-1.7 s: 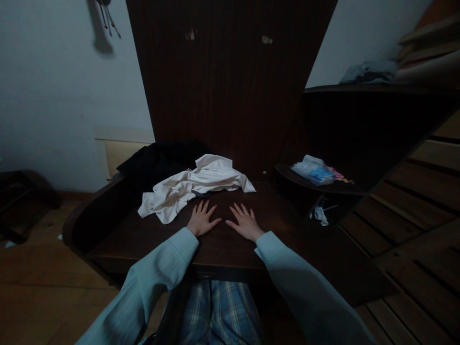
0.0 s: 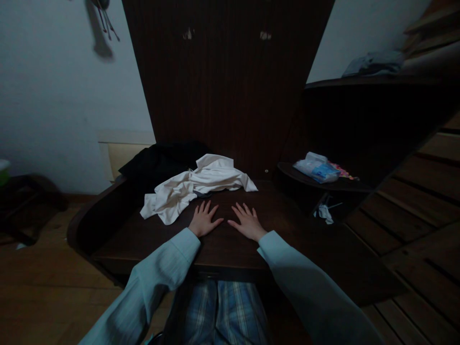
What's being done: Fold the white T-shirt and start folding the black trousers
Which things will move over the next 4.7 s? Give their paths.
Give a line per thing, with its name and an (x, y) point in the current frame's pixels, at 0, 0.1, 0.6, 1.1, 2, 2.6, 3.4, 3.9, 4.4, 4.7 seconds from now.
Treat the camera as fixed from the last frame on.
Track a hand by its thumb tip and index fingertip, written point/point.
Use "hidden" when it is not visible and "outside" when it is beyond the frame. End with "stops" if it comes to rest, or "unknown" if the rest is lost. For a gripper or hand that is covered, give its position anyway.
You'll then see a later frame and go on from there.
white T-shirt: (198, 183) (198, 183) (198, 183) (195, 183) (197, 184) (205, 196) (225, 216) (238, 258) (235, 260) (232, 258)

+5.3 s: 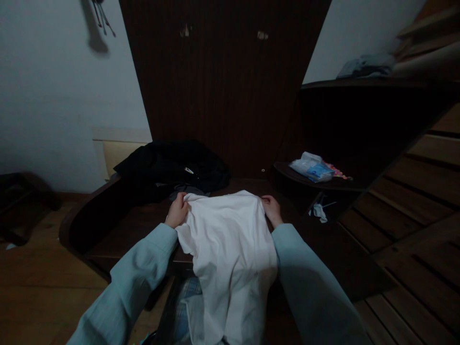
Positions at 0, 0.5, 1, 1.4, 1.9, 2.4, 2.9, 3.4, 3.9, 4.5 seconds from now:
white T-shirt: (230, 255) (228, 258) (229, 255) (225, 257) (222, 259) (225, 259) (222, 258) (230, 243) (231, 251) (236, 254)
left hand: (186, 203)/(189, 197) (199, 206)/(194, 204) (200, 207)/(194, 214) (178, 198)/(179, 197) (193, 207)/(190, 212) (170, 194)/(172, 198) (168, 198)/(167, 202) (177, 192)/(175, 189) (189, 219)/(185, 210) (191, 231)/(187, 220)
right hand: (260, 200)/(263, 199) (250, 203)/(251, 203) (279, 190)/(277, 194) (270, 198)/(275, 199) (241, 207)/(242, 205) (244, 207)/(242, 207) (266, 222)/(257, 217) (287, 215)/(286, 203) (286, 218)/(289, 218) (328, 210)/(335, 216)

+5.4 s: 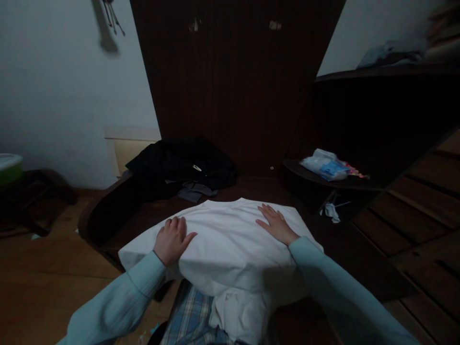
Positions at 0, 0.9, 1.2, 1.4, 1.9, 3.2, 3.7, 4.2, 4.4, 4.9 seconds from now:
left hand: (195, 232)/(186, 220) (204, 211)/(198, 199) (201, 211)/(200, 202) (207, 202)/(202, 202) (229, 209)/(222, 197) (209, 210)/(198, 197) (204, 216)/(200, 204) (153, 220)/(154, 209) (156, 254)/(159, 222) (124, 245)/(135, 233)
right hand: (256, 220)/(256, 208) (262, 214)/(268, 204) (261, 212)/(263, 203) (260, 213)/(263, 203) (241, 206)/(248, 195) (245, 205)/(249, 196) (226, 221)/(222, 211) (229, 224)/(223, 213) unknown

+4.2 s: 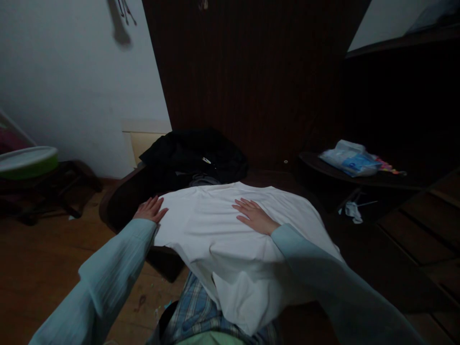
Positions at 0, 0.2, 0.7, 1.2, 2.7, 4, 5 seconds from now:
white T-shirt: (236, 244) (235, 245) (235, 246) (253, 248) (250, 244) (252, 244) (254, 248)
left hand: (165, 210)/(165, 200) (167, 242)/(170, 212) (138, 231)/(148, 222) (224, 227)/(229, 210) (210, 193)/(207, 186) (209, 194)/(206, 190) (208, 192)/(206, 184)

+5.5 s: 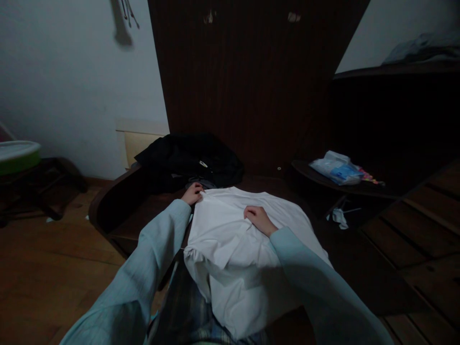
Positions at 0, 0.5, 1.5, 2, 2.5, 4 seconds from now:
left hand: (199, 195)/(203, 195) (204, 191)/(201, 194) (198, 194)/(197, 191) (193, 252)/(185, 255) (173, 244)/(175, 235) (199, 203)/(201, 195)
right hand: (247, 215)/(245, 219) (245, 209)/(245, 208) (243, 212)/(240, 210) (243, 213)/(240, 211) (239, 215)/(239, 213) (220, 257)/(220, 241)

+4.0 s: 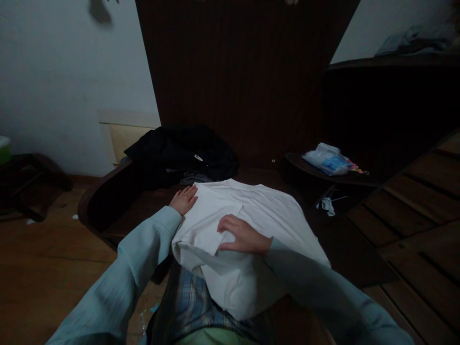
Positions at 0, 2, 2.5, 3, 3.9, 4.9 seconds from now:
white T-shirt: (241, 241) (226, 236) (221, 234) (221, 237) (219, 237) (215, 236)
right hand: (220, 249)/(219, 234) (252, 225)/(254, 211) (259, 224)/(259, 214) (306, 228)/(303, 230) (312, 216)/(308, 218) (253, 252)/(254, 248)

